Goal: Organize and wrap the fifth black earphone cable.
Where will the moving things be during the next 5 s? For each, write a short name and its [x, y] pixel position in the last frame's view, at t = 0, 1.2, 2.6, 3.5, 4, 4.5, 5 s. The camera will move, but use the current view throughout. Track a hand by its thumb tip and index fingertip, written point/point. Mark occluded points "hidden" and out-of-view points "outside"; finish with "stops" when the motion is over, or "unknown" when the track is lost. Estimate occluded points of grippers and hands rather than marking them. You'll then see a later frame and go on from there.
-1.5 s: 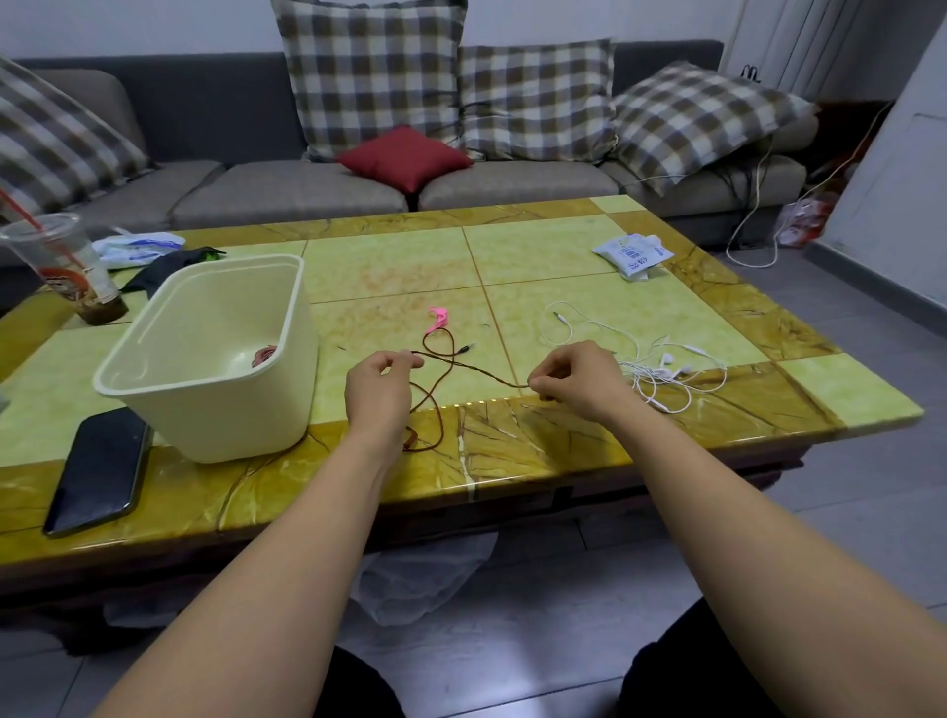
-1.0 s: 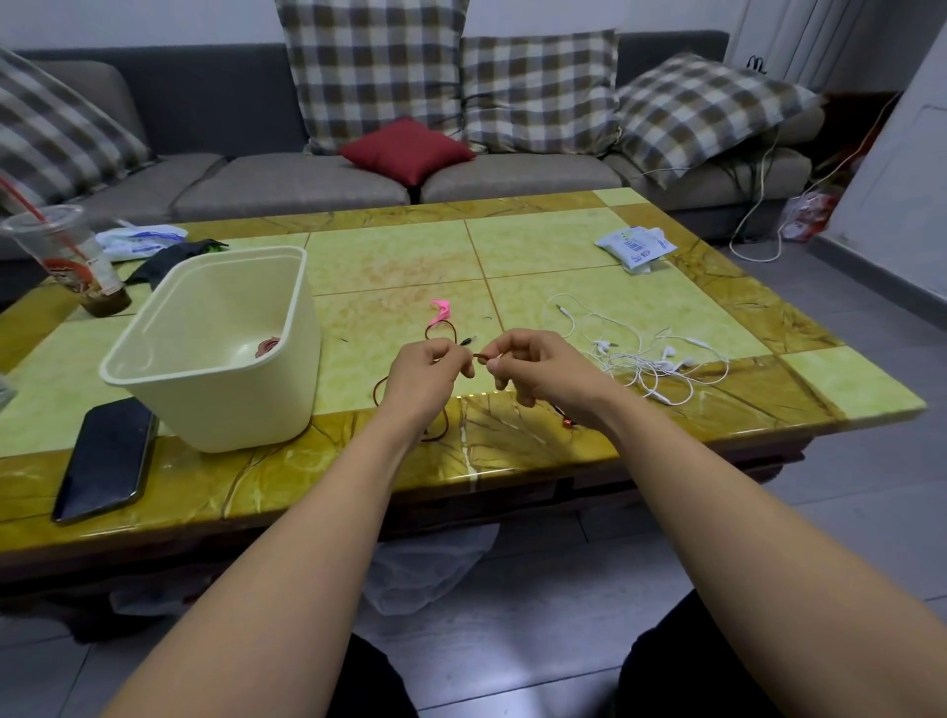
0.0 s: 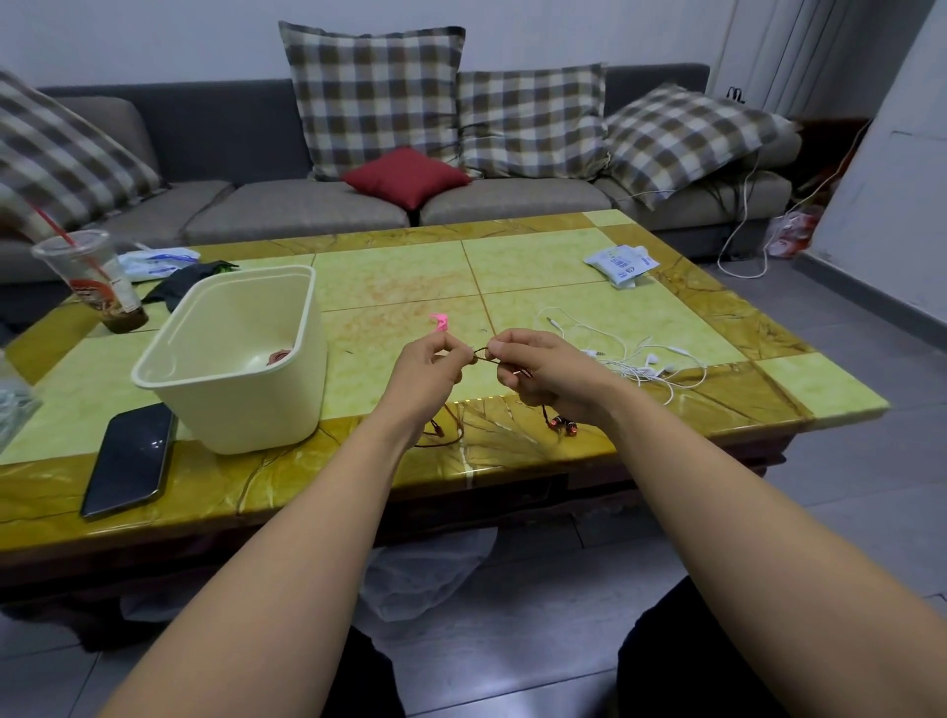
dark red and black earphones: [481, 357] [499, 391] [481, 311] [488, 371] [480, 399] [490, 412] [495, 418]
left hand: [471, 347]/[474, 360] [466, 333]/[470, 340] [448, 352]/[456, 383] [443, 371]/[453, 398] [448, 364]/[465, 379] stops
right hand: [490, 345]/[490, 359] [538, 496]/[524, 480] [546, 252]/[522, 254] [533, 317]/[529, 325] [465, 371]/[467, 391] [467, 368]/[455, 369] [466, 371]/[458, 372]

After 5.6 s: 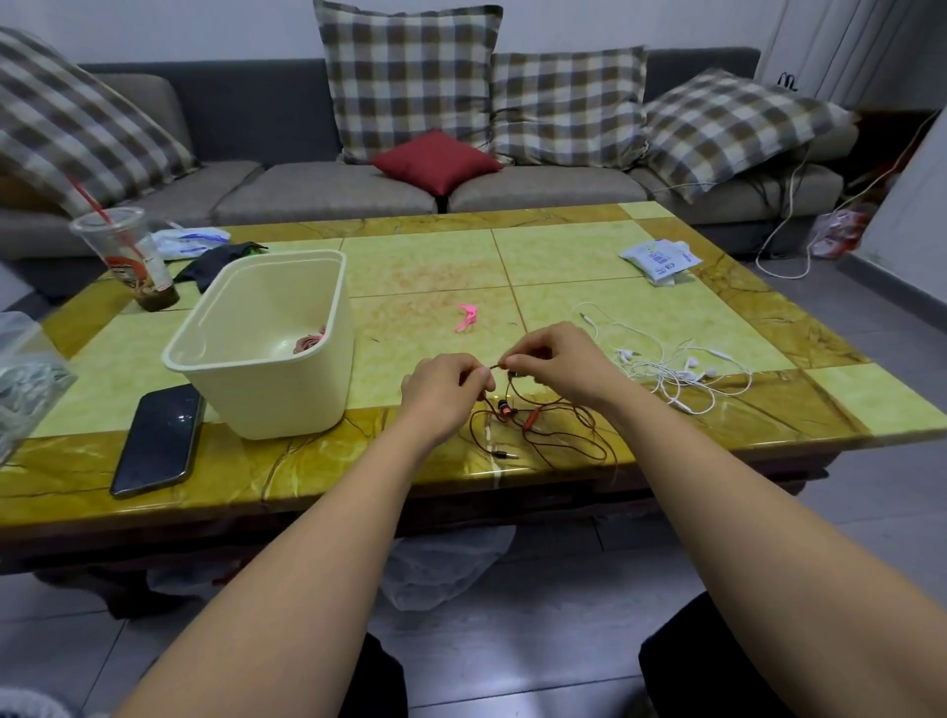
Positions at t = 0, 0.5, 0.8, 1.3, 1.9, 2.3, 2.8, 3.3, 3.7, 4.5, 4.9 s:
dark red and black earphones: [530, 419] [532, 421] [530, 418] [535, 413] [522, 415] [532, 415] [506, 403] [528, 412] [526, 410] [524, 396] [506, 382]
left hand: [487, 364]/[495, 388] [481, 365]/[494, 386] [471, 362]/[486, 380] [485, 366]/[499, 385] [476, 327]/[493, 329] [491, 360]/[504, 386] [472, 324]/[495, 330] [500, 335]/[519, 354] [498, 346]/[512, 364] [490, 348]/[508, 367] [475, 320]/[496, 328]
right hand: [505, 356]/[499, 360] [492, 365]/[481, 365] [531, 347]/[520, 310] [516, 353]/[509, 322] [506, 388]/[501, 397] [519, 342]/[516, 361] [498, 400]/[495, 418] [523, 361]/[518, 378] [506, 375]/[503, 397] [523, 351]/[516, 372] [512, 369]/[507, 390]

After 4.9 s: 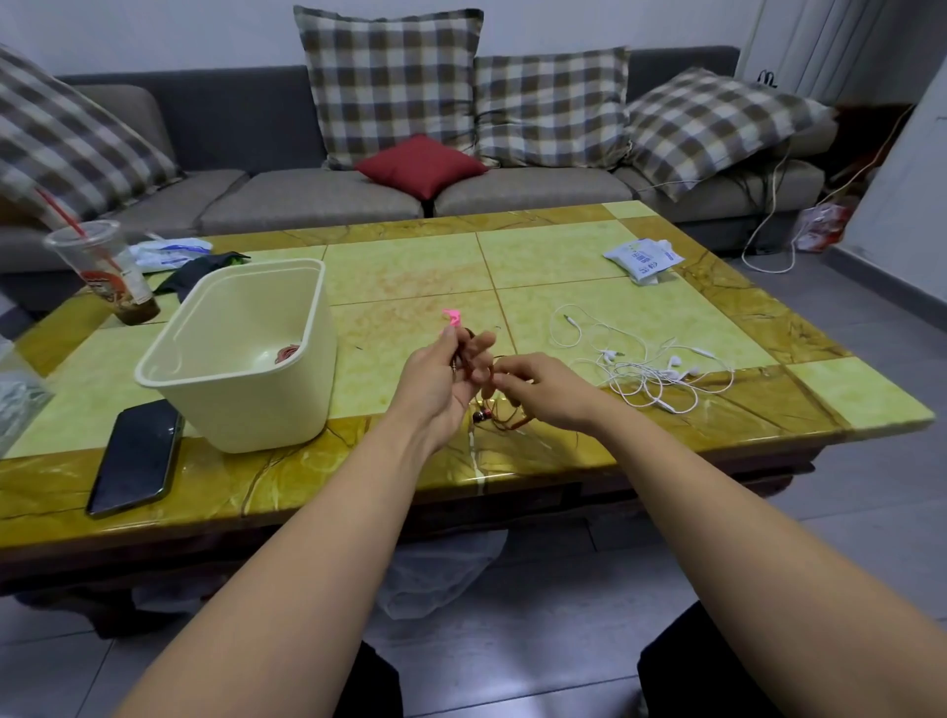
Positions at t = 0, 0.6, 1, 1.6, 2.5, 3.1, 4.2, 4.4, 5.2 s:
dark red and black earphones: [485, 388] [500, 394] [476, 373] [480, 354] [488, 371] [494, 394] [486, 354] [500, 353] [491, 396]
left hand: [452, 326]/[472, 334] [488, 343]/[495, 376] [441, 329]/[462, 323] [447, 314]/[468, 325] [470, 333]/[484, 355] [481, 352]/[496, 385] [460, 327]/[487, 347] [474, 336]/[497, 362] [467, 377]/[489, 398]
right hand: [492, 374]/[487, 395] [504, 344]/[506, 366] [493, 392]/[491, 420] [509, 373]/[505, 398] [501, 375]/[498, 389] [494, 371]/[475, 382] [497, 344]/[484, 363] [513, 327]/[501, 349] [490, 374]/[494, 391]

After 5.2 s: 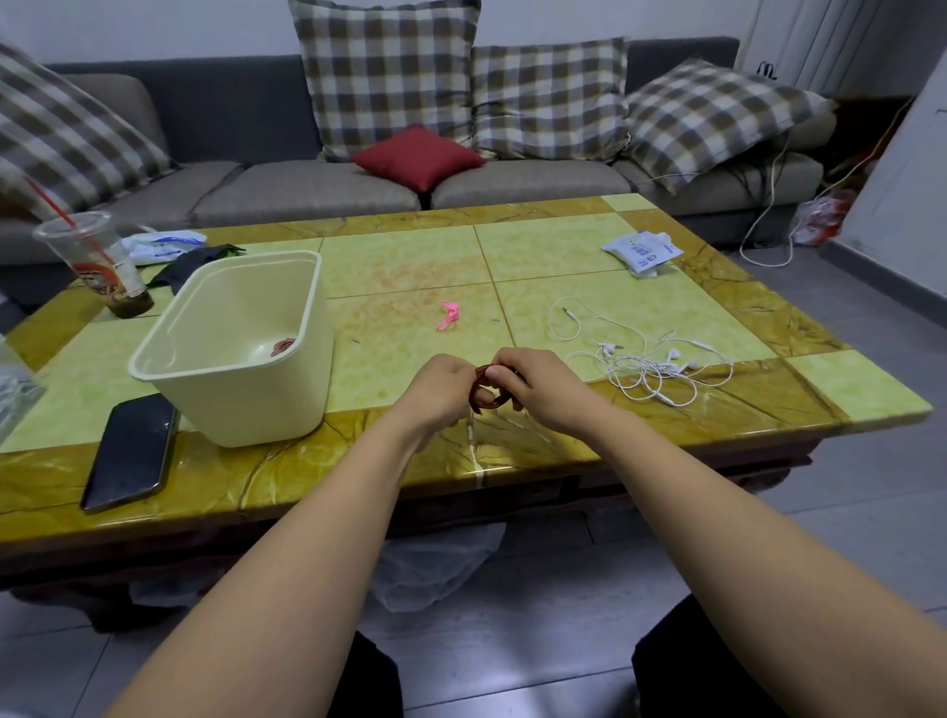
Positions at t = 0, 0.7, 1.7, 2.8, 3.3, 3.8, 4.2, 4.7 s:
dark red and black earphones: [490, 389] [456, 386] [411, 318] [454, 356] [447, 359] [460, 359] [449, 358] [476, 368]
pink cable tie: [450, 314] [450, 314] [456, 317] [475, 358] [469, 368] [477, 356] [473, 361] [503, 326]
pink cable tie: [453, 309] [453, 309] [457, 310] [498, 336] [510, 382] stops
left hand: [466, 370]/[488, 392] [445, 353]/[441, 369] [406, 311]/[410, 320] [477, 344]/[474, 361] [471, 342]/[467, 362] [482, 340]/[485, 353] [461, 344]/[470, 355] [469, 353]/[482, 375]
right hand: [489, 367]/[493, 384] [451, 361]/[451, 373] [459, 316]/[456, 312] [495, 343]/[486, 345] [489, 351]/[491, 321] [474, 361]/[477, 344] [504, 363]/[492, 349] [510, 335]/[511, 342]

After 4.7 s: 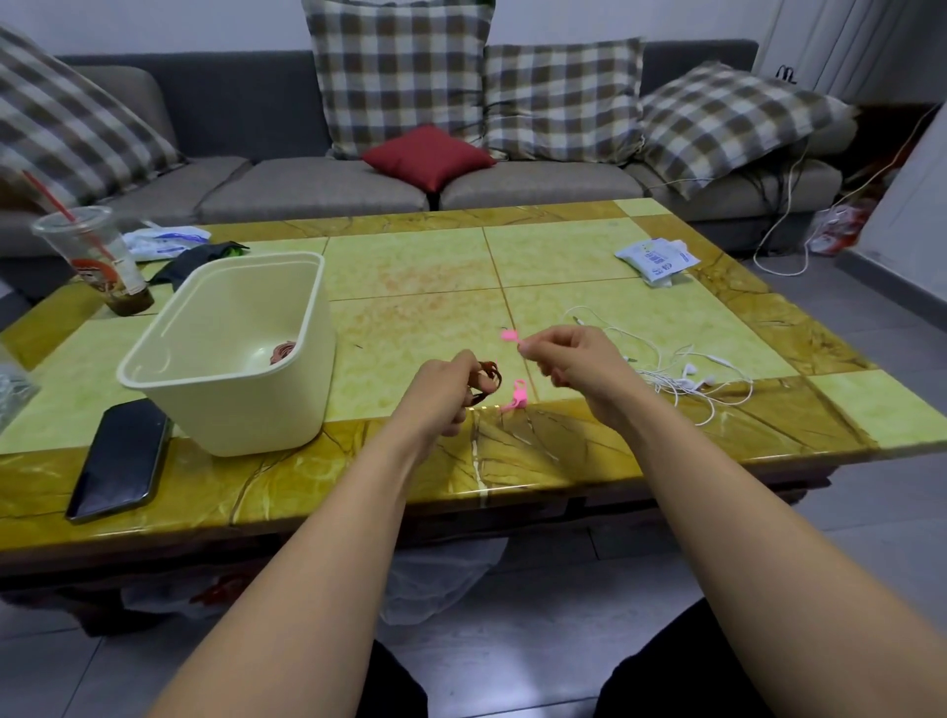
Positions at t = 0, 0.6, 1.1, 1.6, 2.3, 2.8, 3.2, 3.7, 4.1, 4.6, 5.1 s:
dark red and black earphones: [482, 382] [509, 418] [504, 405] [505, 396] [507, 383] [507, 399] [505, 396] [494, 387] [498, 376] stops
pink cable tie: [512, 338] hidden hidden [505, 393] [515, 389] [496, 366] [515, 365] [488, 363] [490, 358] [497, 357] [501, 359]
left hand: [476, 366]/[489, 390] [500, 385]/[488, 412] [486, 372]/[482, 400] [488, 368]/[487, 385] [521, 409]/[515, 397] [507, 354]/[509, 396] [504, 356]/[511, 388] [485, 340]/[500, 363] [492, 343]/[506, 363] [497, 343]/[495, 368] [499, 343]/[494, 357]
right hand: [519, 348]/[520, 354] [509, 392]/[511, 411] [499, 401]/[500, 411] [508, 393]/[523, 402] [519, 379]/[511, 391] [509, 389]/[509, 410] [529, 361]/[526, 365] [498, 375]/[497, 364] [494, 373]/[514, 349] [495, 375]/[493, 367] [496, 374]/[500, 369]

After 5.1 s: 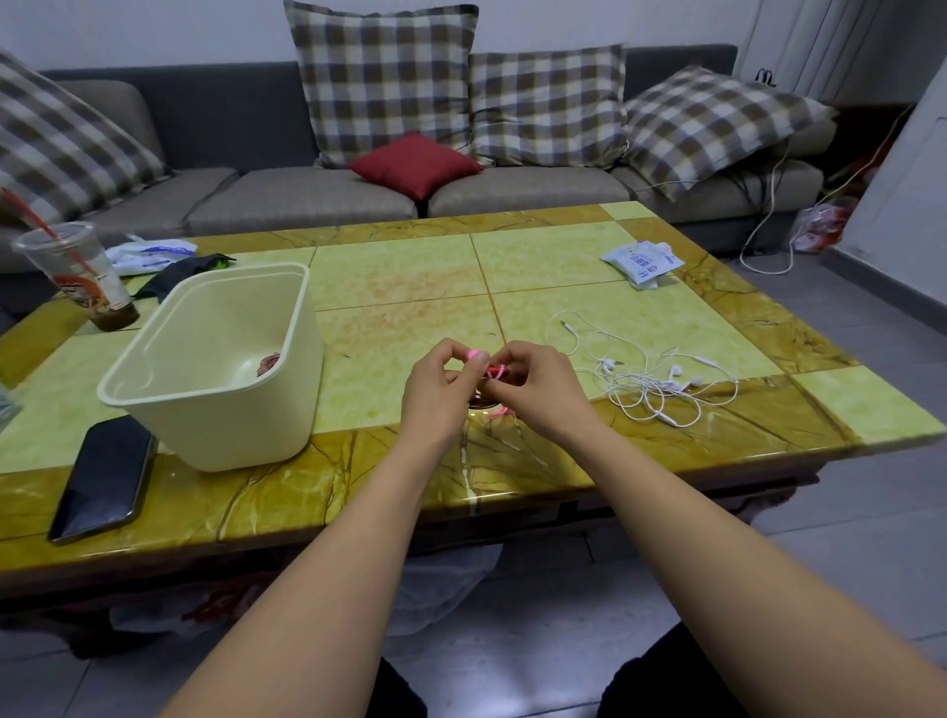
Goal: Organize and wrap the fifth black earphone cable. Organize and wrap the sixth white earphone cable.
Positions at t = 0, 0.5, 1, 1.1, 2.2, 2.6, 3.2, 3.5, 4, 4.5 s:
dark red and black earphones: [487, 388] [500, 387] [503, 387] [503, 389] [501, 405] [497, 404] [391, 397] [243, 310] [249, 347] [255, 379]
pink cable tie: [487, 366] [497, 360] [497, 356] [496, 358] [498, 374] [498, 372] [380, 363] [201, 285] hidden hidden
left hand: [484, 350]/[480, 364] [489, 354]/[491, 367] [486, 351]/[503, 368] [483, 349]/[504, 364] [491, 370]/[504, 389] [489, 372]/[493, 376] [370, 367]/[385, 379] [208, 299]/[233, 303] [257, 293]/[287, 302] [512, 418]/[494, 388]
right hand: [483, 381]/[486, 375] [501, 350]/[502, 340] [499, 352]/[494, 348] [498, 354]/[494, 349] [492, 370]/[495, 371] [497, 368]/[495, 369] [413, 369]/[385, 365] [297, 347]/[293, 332] [309, 358]/[306, 336] [539, 416]/[529, 402]

